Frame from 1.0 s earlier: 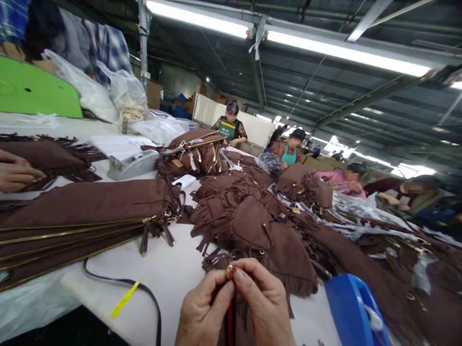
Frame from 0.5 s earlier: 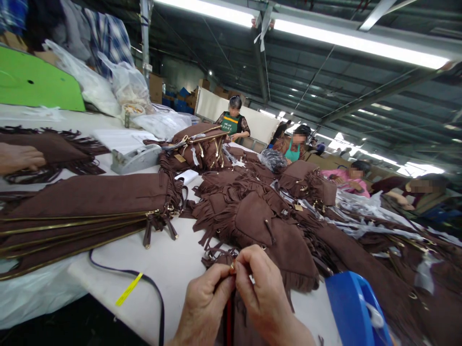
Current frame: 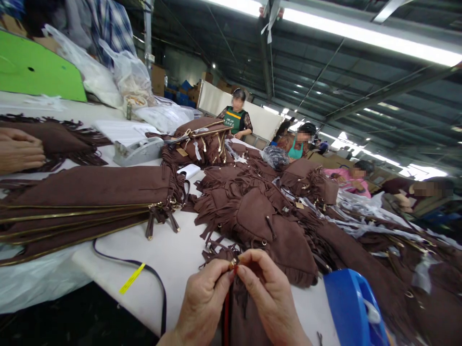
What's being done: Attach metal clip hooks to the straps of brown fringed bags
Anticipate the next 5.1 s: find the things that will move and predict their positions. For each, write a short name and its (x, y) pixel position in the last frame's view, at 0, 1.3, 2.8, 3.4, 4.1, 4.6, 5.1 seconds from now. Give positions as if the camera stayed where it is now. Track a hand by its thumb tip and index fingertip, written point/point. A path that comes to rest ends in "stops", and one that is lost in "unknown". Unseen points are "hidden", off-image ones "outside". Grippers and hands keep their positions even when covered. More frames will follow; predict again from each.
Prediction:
brown fringed bag with strap: (240, 308) (235, 309) (236, 310) (247, 309) (248, 343) outside (242, 315)
left hand: (233, 271)/(239, 273) (230, 273)/(236, 282) (219, 268)/(226, 274) (225, 268)/(224, 270) (204, 292)/(190, 272) (233, 345)/(232, 345) (215, 294)/(219, 289)
right hand: (242, 266)/(239, 266) (243, 276)/(238, 280) (234, 267)/(234, 277) (230, 266)/(231, 256) outside outside outside

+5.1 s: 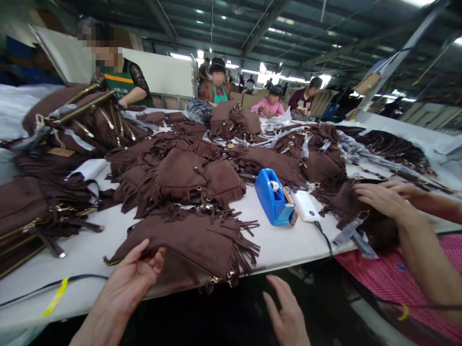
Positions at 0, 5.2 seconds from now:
brown fringed bag with strap: (184, 242) (135, 238)
left hand: (153, 246)/(150, 241) (136, 248)/(127, 237)

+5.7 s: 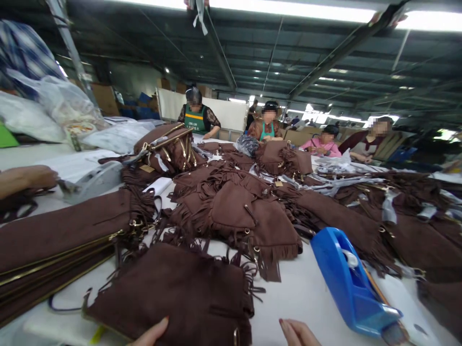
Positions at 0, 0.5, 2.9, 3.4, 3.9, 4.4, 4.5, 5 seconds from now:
brown fringed bag with strap: (176, 293) (171, 303) (94, 219) stops
brown fringed bag with strap: (231, 208) (231, 208) (231, 208) (232, 206) (215, 270) (209, 284) (206, 280) (205, 287)

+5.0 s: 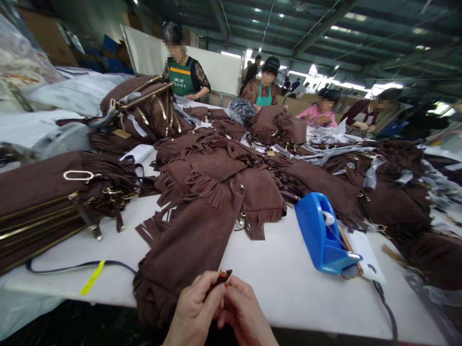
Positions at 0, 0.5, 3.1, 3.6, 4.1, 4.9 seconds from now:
brown fringed bag with strap: (191, 246) (188, 249) (224, 199) (188, 247) stops
left hand: (224, 283)/(228, 285) (223, 283)/(225, 294) unknown
right hand: (219, 281)/(215, 288) (233, 286)/(227, 270) (318, 323)/outside (238, 283)/(233, 294) (237, 283)/(229, 292) (239, 286)/(229, 285)

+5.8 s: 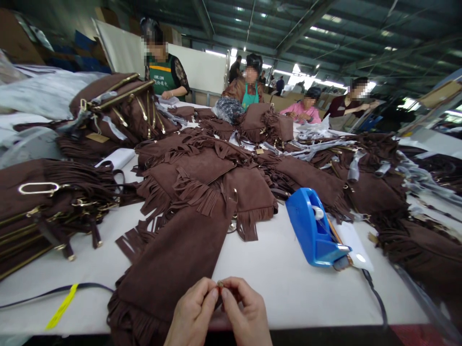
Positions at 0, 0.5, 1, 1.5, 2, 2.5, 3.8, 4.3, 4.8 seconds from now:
right hand: (224, 290)/(218, 289) (229, 289)/(220, 290) (230, 286)/(223, 295) (221, 296)/(208, 290) (225, 299)/(212, 300) (221, 294)/(213, 283) (226, 288)/(223, 296) (231, 288)/(226, 294) (227, 291)/(217, 298)

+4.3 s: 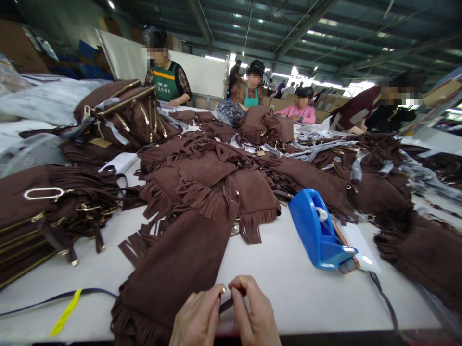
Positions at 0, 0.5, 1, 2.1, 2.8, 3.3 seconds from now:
left hand: (217, 304)/(226, 289) (216, 309)/(224, 283) (217, 312)/(227, 287) (214, 307)/(225, 296) (215, 316)/(227, 304) (215, 330)/(228, 311)
right hand: (236, 293)/(230, 299) (231, 296)/(222, 303) (232, 296)/(229, 308) (240, 302)/(229, 309) (231, 299)/(231, 308) (231, 303)/(231, 313)

